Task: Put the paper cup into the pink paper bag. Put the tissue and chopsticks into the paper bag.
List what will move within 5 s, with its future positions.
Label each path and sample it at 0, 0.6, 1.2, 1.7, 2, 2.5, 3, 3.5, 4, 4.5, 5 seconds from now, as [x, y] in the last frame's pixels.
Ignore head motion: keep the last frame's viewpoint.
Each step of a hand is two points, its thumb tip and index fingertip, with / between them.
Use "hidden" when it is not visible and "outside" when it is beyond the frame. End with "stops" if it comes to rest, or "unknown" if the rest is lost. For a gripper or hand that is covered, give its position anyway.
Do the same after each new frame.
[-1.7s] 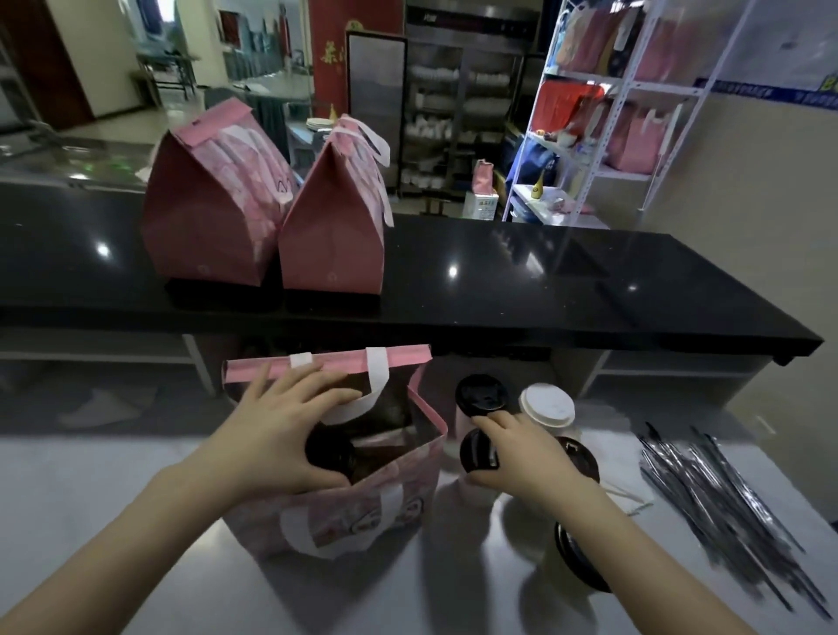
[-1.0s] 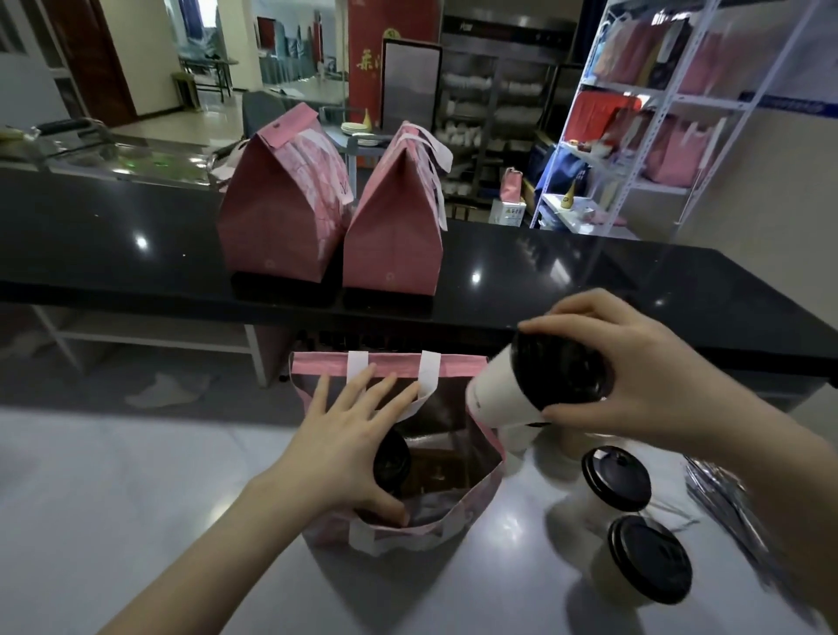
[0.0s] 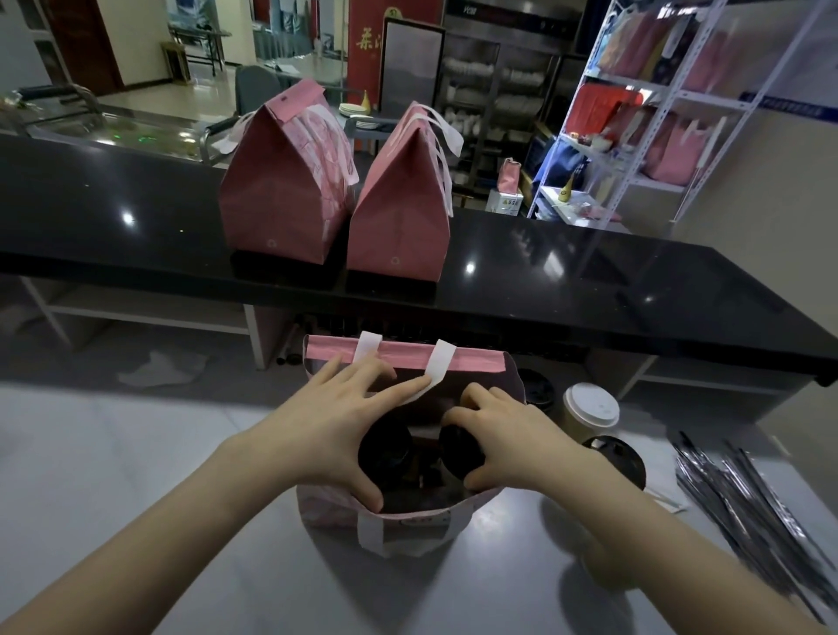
pink paper bag with white handles: [409, 452] [413, 444] [409, 441] [416, 458] [421, 450] [332, 436] stops
white paper cup with black lid: [458, 449] [434, 455] [411, 454] [409, 410] [409, 410] hidden hidden hidden hidden hidden hidden
folded white tissue: hidden hidden hidden hidden hidden [614, 464] [614, 464] [615, 457] [639, 468] [677, 399] [525, 339]
left hand: [382, 505]/[432, 370] [388, 503]/[414, 370] [393, 488]/[411, 358] [392, 461]/[400, 347] [416, 428]/[411, 349] [627, 440]/[617, 417] [679, 452]/[676, 437] [642, 444]/[639, 445] [659, 444]/[655, 441] [721, 398]/[720, 391] [425, 372]/[429, 340]
right hand: [463, 477]/[440, 413] [443, 465]/[423, 413] [428, 464]/[401, 415] [448, 450]/[461, 415] [516, 434]/[516, 415] [652, 448]/[648, 431] [716, 482]/[702, 458] [659, 465]/[661, 453] [684, 464]/[675, 452] [726, 400]/[724, 394] [568, 323]/[564, 317]

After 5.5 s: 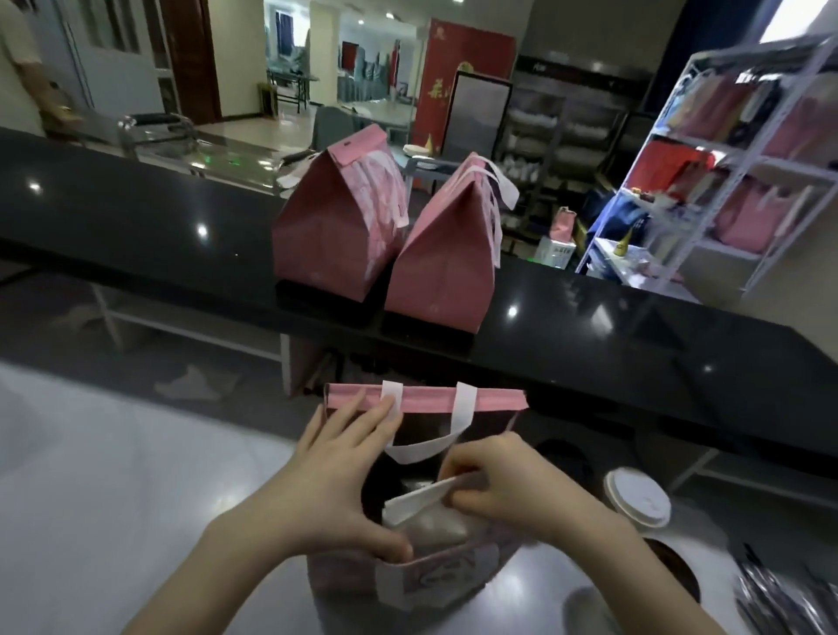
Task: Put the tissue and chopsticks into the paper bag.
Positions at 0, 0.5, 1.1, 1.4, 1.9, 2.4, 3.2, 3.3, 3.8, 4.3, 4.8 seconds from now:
pink paper bag with white handles: [419, 498] [424, 502] [405, 482] [405, 482] [405, 482] [405, 482] [405, 482] [405, 482] [405, 482] [416, 520] [421, 515]
wrapped dark chopsticks: hidden hidden hidden hidden outside outside outside outside [544, 433] [413, 465] hidden
left hand: [413, 553]/[404, 394] [418, 534]/[408, 395] [770, 595]/[763, 594] outside outside outside/[796, 634] [813, 587]/outside [806, 562]/[833, 562] [505, 427]/[529, 420] [385, 496]/[397, 407] [389, 546]/[398, 407]
right hand: [452, 493]/[441, 489] [452, 482]/[450, 456] [809, 626]/[796, 608] outside outside outside outside outside [571, 456]/[561, 420] [463, 473]/[447, 457] [481, 476]/[467, 433]

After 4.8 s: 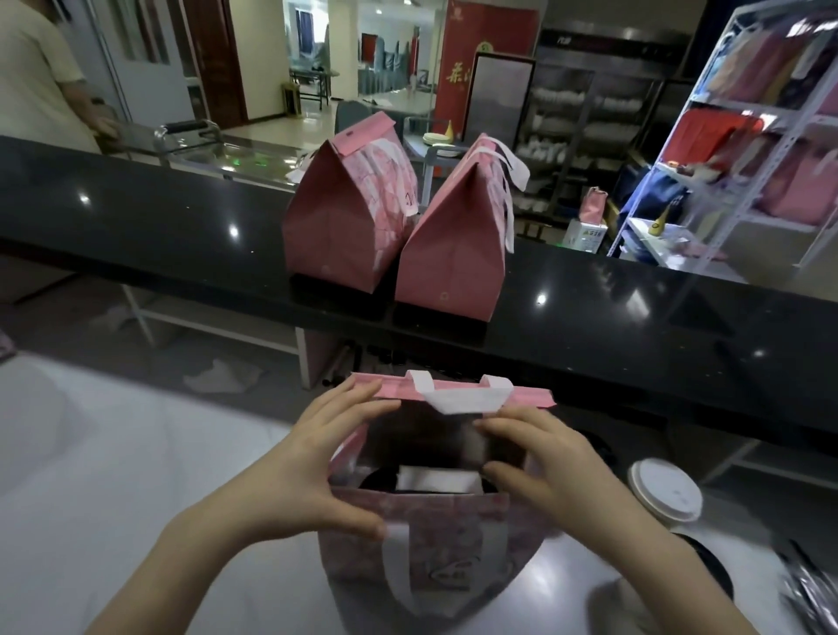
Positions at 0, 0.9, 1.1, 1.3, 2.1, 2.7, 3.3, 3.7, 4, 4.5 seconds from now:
pink paper bag with white handles: [439, 504] [424, 499] [420, 500] [419, 501] [419, 501] [419, 505] [419, 506] [426, 505] [435, 495] [401, 545]
left hand: [389, 535]/[400, 397] [393, 452]/[387, 405] [377, 442]/[389, 416] [340, 446]/[372, 435] [378, 441]/[403, 413] [441, 438]/[441, 431] [349, 468]/[350, 465] [326, 573]/[339, 485] [345, 610]/[354, 504] outside
right hand: [488, 467]/[473, 422] [504, 486]/[487, 431] [522, 469]/[499, 432] [517, 467]/[520, 454] [509, 441]/[503, 405] [460, 438]/[451, 435] [501, 415]/[491, 412] [521, 500]/[524, 486] outside/[463, 552] outside

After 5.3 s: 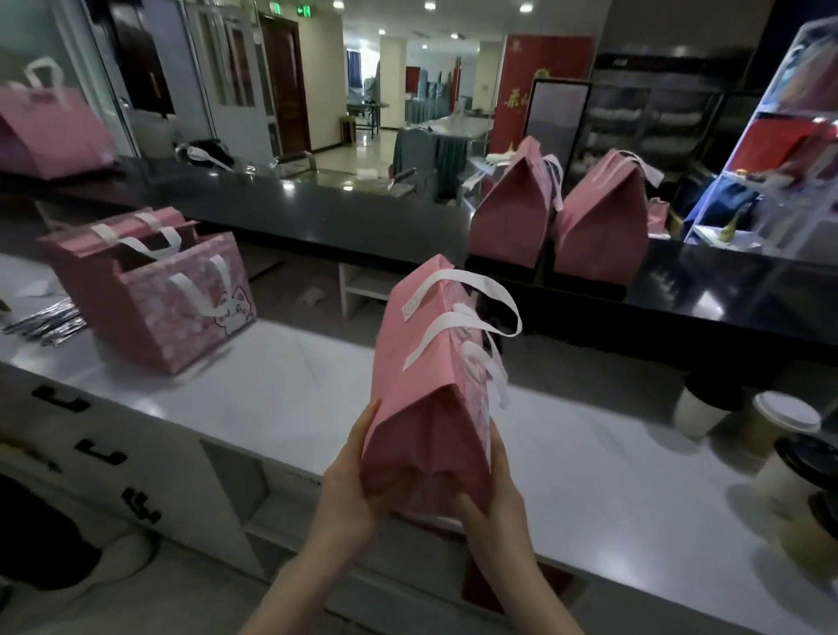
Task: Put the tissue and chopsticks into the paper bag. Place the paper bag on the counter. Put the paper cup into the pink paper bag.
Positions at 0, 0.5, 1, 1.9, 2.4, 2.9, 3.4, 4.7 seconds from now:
pink paper bag with white handles: [432, 390] [387, 261] [418, 210] [435, 201] [422, 201] stops
pink paper bag with white handles: [177, 299] [177, 299] [177, 299] [177, 299] [177, 299] [206, 325] [218, 338] [603, 420]
left hand: [418, 482]/[380, 405] [351, 318]/[332, 260] [396, 241]/[384, 199] [419, 220]/[407, 190] [283, 261]/[275, 236] [158, 276]/[146, 255] [148, 271]/[144, 269] [553, 349]/[552, 343]
right hand: [449, 491]/[484, 417] [376, 322]/[408, 266] [410, 232]/[438, 198] [440, 229]/[456, 207] [340, 236]/[335, 219] [220, 255]/[206, 239] [200, 244]/[191, 246] [686, 413]/[680, 394]

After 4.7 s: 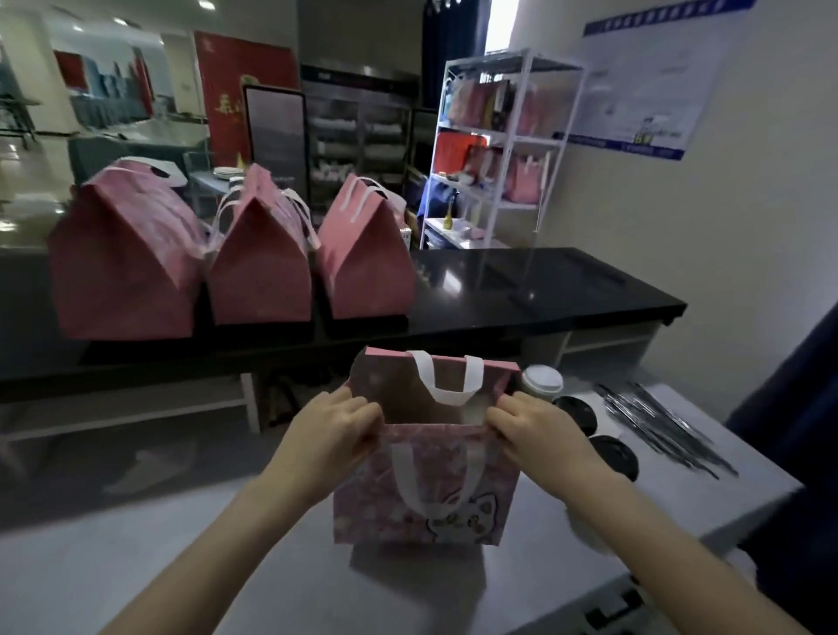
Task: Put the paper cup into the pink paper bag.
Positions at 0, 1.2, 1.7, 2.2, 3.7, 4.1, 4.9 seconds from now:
pink paper bag with white handles: [429, 452] [423, 423] [437, 420] [441, 421] [436, 424] [435, 422] [449, 430]
white paper cup with black lid: hidden [504, 375] [505, 379] [571, 302] [413, 436] [407, 439] hidden
left hand: [371, 443]/[368, 440] [402, 386]/[408, 361] [457, 427]/[431, 362] [475, 428]/[438, 375] [455, 450]/[408, 374] [454, 434]/[411, 371] [471, 401]/[466, 363]
right hand: [510, 453]/[502, 440] [503, 386]/[487, 357] [509, 398]/[480, 365] [579, 321]/[541, 273] [421, 449]/[396, 408] [420, 449]/[393, 411] [538, 383]/[533, 377]

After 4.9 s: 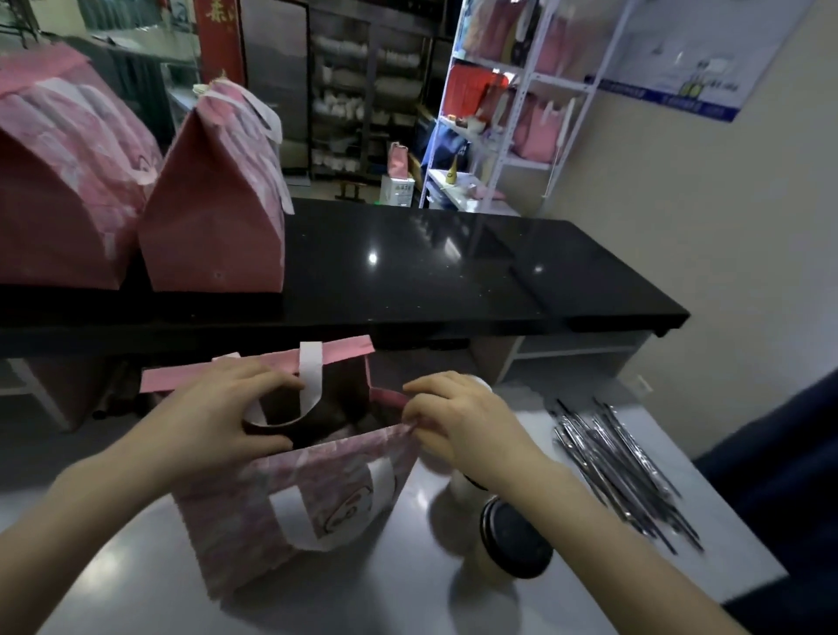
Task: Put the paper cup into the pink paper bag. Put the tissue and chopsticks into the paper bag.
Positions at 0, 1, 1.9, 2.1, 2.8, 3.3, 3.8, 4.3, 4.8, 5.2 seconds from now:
pink paper bag with white handles: [299, 465] [297, 471] [288, 478] [289, 474] [301, 473] [297, 474] [289, 470] [273, 472] [295, 467] [362, 424]
brown paper cup with white lid: [471, 390] [444, 384] [331, 449] [326, 464] [354, 454] [326, 460] [301, 474] [310, 457] [310, 457] hidden
left hand: [294, 448]/[307, 384] [329, 511]/[292, 375] [331, 506]/[288, 379] [337, 510]/[294, 376] [296, 531]/[281, 375] [287, 533]/[274, 375] [289, 519]/[280, 364] [266, 531]/[269, 380] [369, 461]/[372, 372] [534, 413]/[532, 393]
right hand: [412, 428]/[408, 417] [445, 397]/[437, 347] [354, 472]/[291, 426] [351, 490]/[290, 442] [360, 481]/[335, 421] [332, 489]/[315, 426] [304, 491]/[288, 433] [361, 487]/[380, 450] [463, 416]/[458, 391] [553, 429]/[544, 408]

